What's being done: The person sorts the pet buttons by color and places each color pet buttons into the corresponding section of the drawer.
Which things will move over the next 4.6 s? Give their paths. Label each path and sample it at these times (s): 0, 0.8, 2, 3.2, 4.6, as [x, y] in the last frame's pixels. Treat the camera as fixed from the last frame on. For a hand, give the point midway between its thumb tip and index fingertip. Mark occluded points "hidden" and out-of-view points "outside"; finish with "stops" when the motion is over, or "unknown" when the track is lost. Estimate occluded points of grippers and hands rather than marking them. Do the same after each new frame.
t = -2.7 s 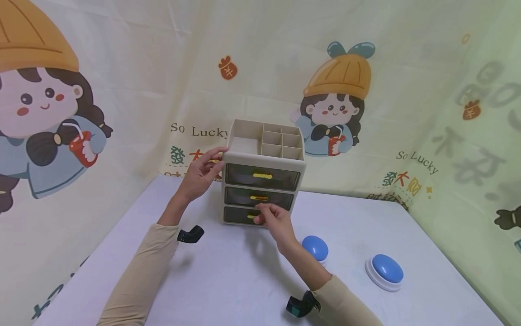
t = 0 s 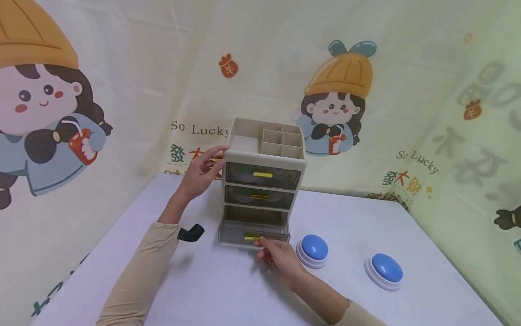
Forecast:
translucent gray drawer with yellow handle: [253, 233] [253, 239] [252, 244] stops
right hand: [256, 244] [252, 252] [264, 270] [306, 248] [309, 243]

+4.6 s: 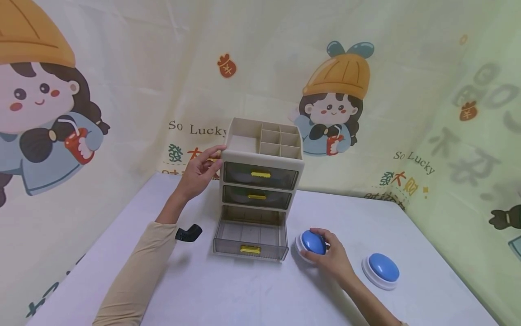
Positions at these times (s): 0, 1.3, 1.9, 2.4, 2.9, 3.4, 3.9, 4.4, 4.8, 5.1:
blue pet button with white base: [311, 245] [296, 234] [284, 229] [271, 225] [262, 225] [250, 226] [242, 225] [239, 225] [238, 233] [238, 233]
right hand: [307, 243] [293, 235] [279, 229] [266, 226] [255, 224] [246, 223] [238, 219] [235, 221] [238, 221] [237, 225]

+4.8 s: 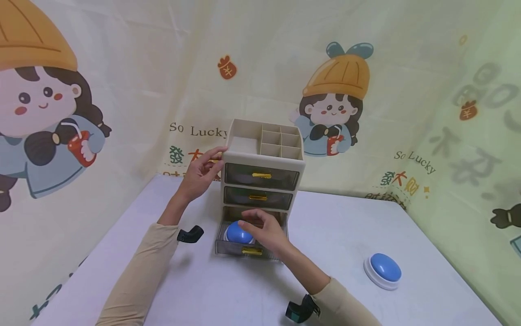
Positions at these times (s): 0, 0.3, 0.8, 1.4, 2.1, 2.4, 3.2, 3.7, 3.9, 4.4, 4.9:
blue pet button with white base: [383, 270] [383, 270] [383, 270] [383, 270] [383, 270] [383, 270] [383, 270] [383, 270] [383, 270] [379, 268] [380, 260]
right hand: [239, 221] [238, 226] [242, 233] [259, 235] [297, 235] [313, 238] [350, 248] [372, 251] [376, 255] [374, 265] [376, 255]

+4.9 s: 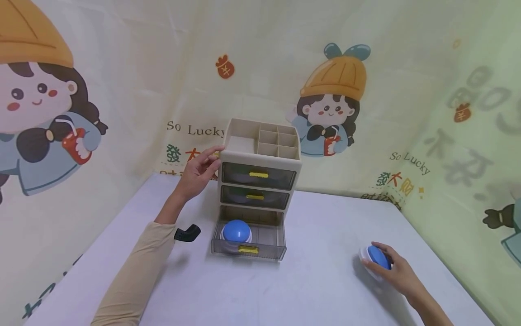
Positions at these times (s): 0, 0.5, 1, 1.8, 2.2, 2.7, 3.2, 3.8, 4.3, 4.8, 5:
blue pet button with white base: [375, 259] [362, 253] [349, 248] [328, 244] [319, 241] [309, 233] [294, 227] [275, 224] [268, 222] [265, 226] [265, 227]
right hand: [372, 254] [356, 250] [343, 245] [322, 242] [314, 239] [306, 231] [291, 225] [268, 222] [261, 224] stops

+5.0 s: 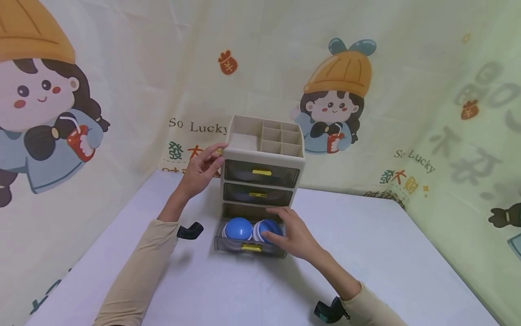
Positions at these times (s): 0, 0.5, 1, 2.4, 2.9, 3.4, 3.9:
translucent gray drawer with yellow handle: [252, 244] [252, 244] [252, 244] [252, 244] [252, 243] [253, 238] [253, 226]
right hand: [264, 225] [261, 228] [253, 243] [243, 273] [250, 255] [252, 248] [252, 235]

